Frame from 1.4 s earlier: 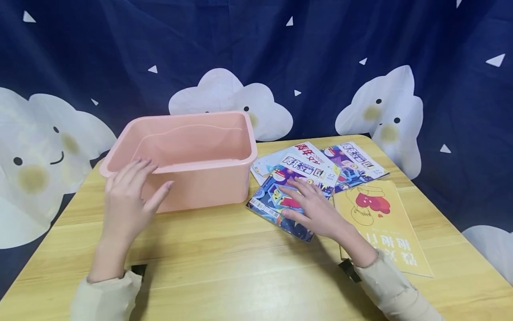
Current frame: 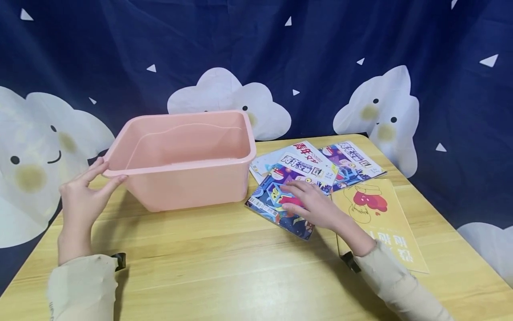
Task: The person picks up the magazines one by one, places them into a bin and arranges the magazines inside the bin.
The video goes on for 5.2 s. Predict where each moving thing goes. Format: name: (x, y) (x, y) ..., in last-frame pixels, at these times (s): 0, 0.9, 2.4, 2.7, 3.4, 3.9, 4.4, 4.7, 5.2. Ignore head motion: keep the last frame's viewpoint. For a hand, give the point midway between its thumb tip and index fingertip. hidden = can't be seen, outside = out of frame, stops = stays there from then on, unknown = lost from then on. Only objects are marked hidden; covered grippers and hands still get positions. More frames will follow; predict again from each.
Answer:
blue and purple illustrated magazine: (290, 192) (290, 192) (292, 193) (293, 195) (295, 199) (299, 203) (303, 199) (311, 195) (324, 171)
right hand: (280, 198) (290, 179) (300, 171) (302, 172) (309, 172) (320, 173) (328, 166) (340, 163) (360, 151)

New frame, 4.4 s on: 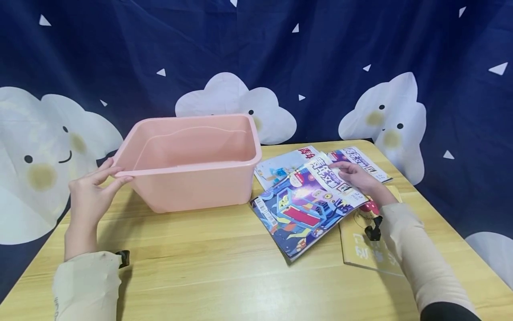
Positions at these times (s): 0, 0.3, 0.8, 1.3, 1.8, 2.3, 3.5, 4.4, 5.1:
blue and purple illustrated magazine: (308, 203) (316, 199) (330, 175) (327, 152) (314, 139) (295, 129) (234, 124) (204, 129) (192, 140)
right hand: (333, 171) (345, 168) (365, 156) (367, 147) (358, 142) (340, 132) (285, 119) (251, 114) (232, 120)

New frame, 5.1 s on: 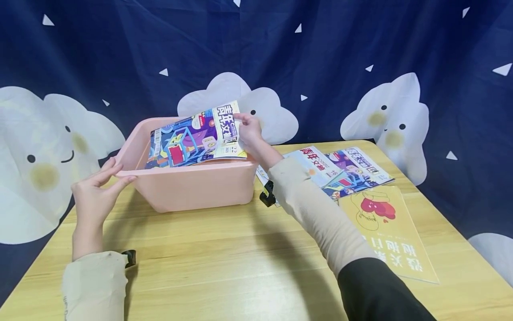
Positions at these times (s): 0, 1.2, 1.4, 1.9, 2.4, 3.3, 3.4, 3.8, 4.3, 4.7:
blue and purple illustrated magazine: (195, 140) (209, 160) stops
pale blue magazine with red title: (306, 168) (306, 168) (306, 168) (306, 168) (306, 168) (306, 168) (306, 168) (306, 168) (306, 168) (297, 176)
right hand: (234, 120) (262, 118) (270, 120) (285, 129) (296, 138) (314, 157) (315, 159) (320, 167) (321, 171) (322, 171)

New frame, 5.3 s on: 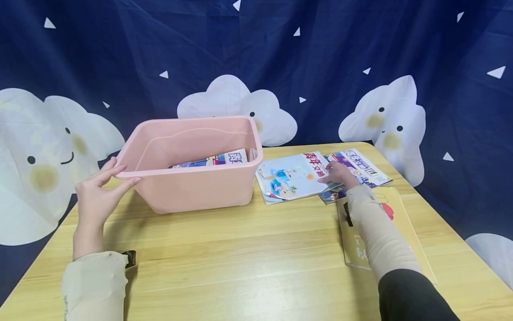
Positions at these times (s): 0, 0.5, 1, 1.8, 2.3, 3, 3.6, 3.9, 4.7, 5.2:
pale blue magazine with red title: (297, 176) (296, 177) (296, 177) (304, 157) (310, 148) (318, 123) (301, 117) (287, 119) (254, 122) (241, 123)
right hand: (323, 175) (327, 176) (324, 170) (339, 147) (346, 139) (365, 118) (351, 114) (336, 114) (302, 112) (290, 111)

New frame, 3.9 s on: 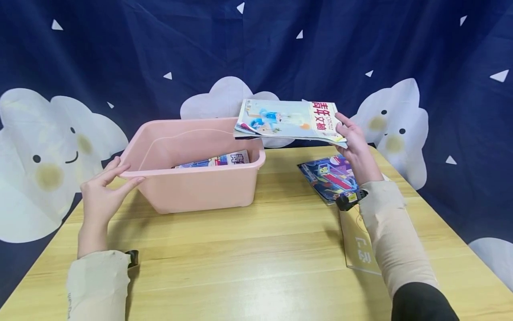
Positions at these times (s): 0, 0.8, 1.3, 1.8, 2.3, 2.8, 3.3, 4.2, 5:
pale blue magazine with red title: (289, 120) (256, 124) (243, 124) (227, 125) (210, 130) (209, 141) (217, 159) stops
right hand: (338, 116) (304, 114) (292, 113) (275, 110) (256, 110) (243, 120) (246, 125) (286, 134) (319, 150)

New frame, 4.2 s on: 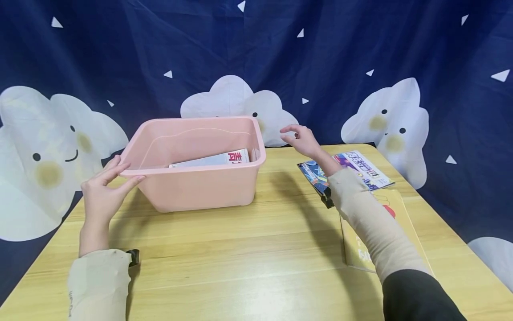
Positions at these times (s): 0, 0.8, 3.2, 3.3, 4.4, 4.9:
blue and purple illustrated magazine: (350, 169) (350, 169) (343, 175) (341, 175) (335, 175) hidden
right hand: (280, 134) (314, 149) (369, 177) (369, 177) (375, 173) unknown

